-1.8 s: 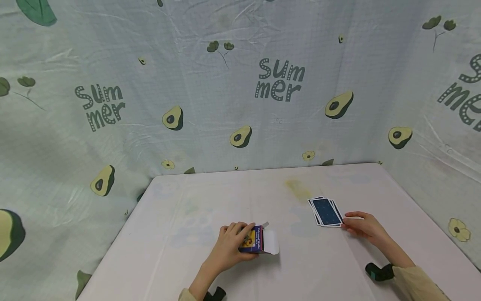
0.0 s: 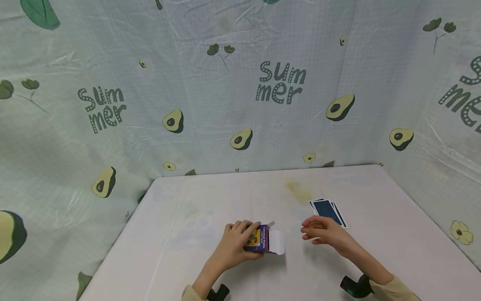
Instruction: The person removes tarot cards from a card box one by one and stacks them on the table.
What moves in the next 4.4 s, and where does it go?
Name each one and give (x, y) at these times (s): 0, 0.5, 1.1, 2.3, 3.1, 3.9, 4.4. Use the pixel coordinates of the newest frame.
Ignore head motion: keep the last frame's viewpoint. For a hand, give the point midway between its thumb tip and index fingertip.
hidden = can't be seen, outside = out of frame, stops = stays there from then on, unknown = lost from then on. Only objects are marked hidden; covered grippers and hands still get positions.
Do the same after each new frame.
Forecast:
purple tarot card box: (257, 239) (262, 237) (264, 238) (267, 242) (264, 242) (257, 241) (254, 242)
left hand: (259, 238) (265, 237) (267, 238) (269, 243) (268, 242) (260, 242) (257, 243)
right hand: (299, 227) (288, 230) (279, 234) (276, 240) (278, 238) (289, 238) (292, 237)

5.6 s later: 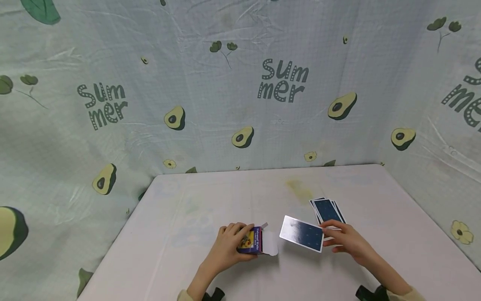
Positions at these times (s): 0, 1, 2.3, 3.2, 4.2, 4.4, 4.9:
blue-backed tarot card: (301, 233) (328, 222) (333, 208) (329, 211) (324, 211) stops
right hand: (317, 228) (340, 227) (344, 217) (340, 219) (342, 222) (343, 222) (336, 222)

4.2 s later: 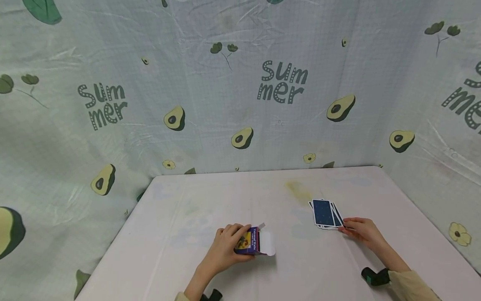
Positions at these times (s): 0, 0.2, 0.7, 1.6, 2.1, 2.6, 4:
purple tarot card box: (247, 241) (247, 241) (248, 239) (251, 238) (254, 236) (261, 239) (264, 244)
left hand: (250, 241) (250, 241) (251, 240) (254, 238) (257, 237) (264, 239) (267, 245)
right hand: (341, 223) (341, 223) (335, 223) (308, 227) (298, 228) (289, 231) (274, 241)

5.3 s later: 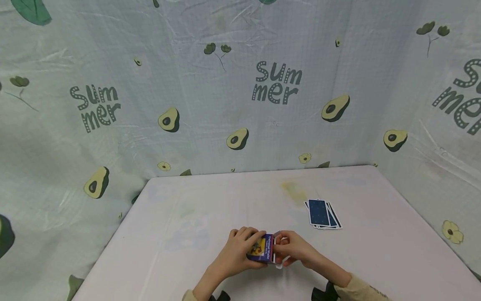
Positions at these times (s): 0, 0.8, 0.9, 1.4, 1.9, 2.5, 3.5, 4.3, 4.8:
purple tarot card box: (261, 248) (257, 245) (256, 245) (253, 247) (250, 248) (247, 245) (241, 242) stops
blue-backed tarot card: hidden (275, 248) (275, 248) (278, 250) (279, 250) (283, 247) (305, 226) (318, 218) (326, 215)
left hand: (264, 248) (260, 246) (259, 246) (257, 247) (254, 249) (251, 246) (245, 243) (241, 244) unknown
right hand: (268, 245) (271, 241) (273, 241) (279, 241) (284, 240) (294, 235) (319, 222) (332, 220) (336, 218)

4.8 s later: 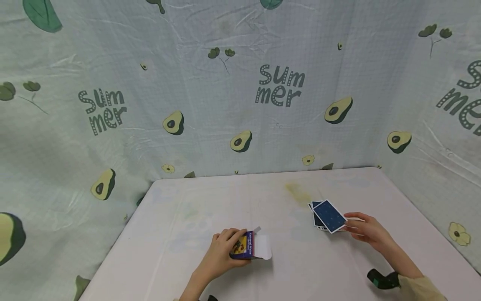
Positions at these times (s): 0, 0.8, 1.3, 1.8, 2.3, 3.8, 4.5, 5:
purple tarot card box: (243, 244) (246, 244) (246, 244) (247, 244) (248, 243) (260, 237) (253, 227) (255, 225)
right hand: (340, 219) (339, 220) (342, 222) (340, 222) (324, 222) (291, 228) (283, 236) (281, 237)

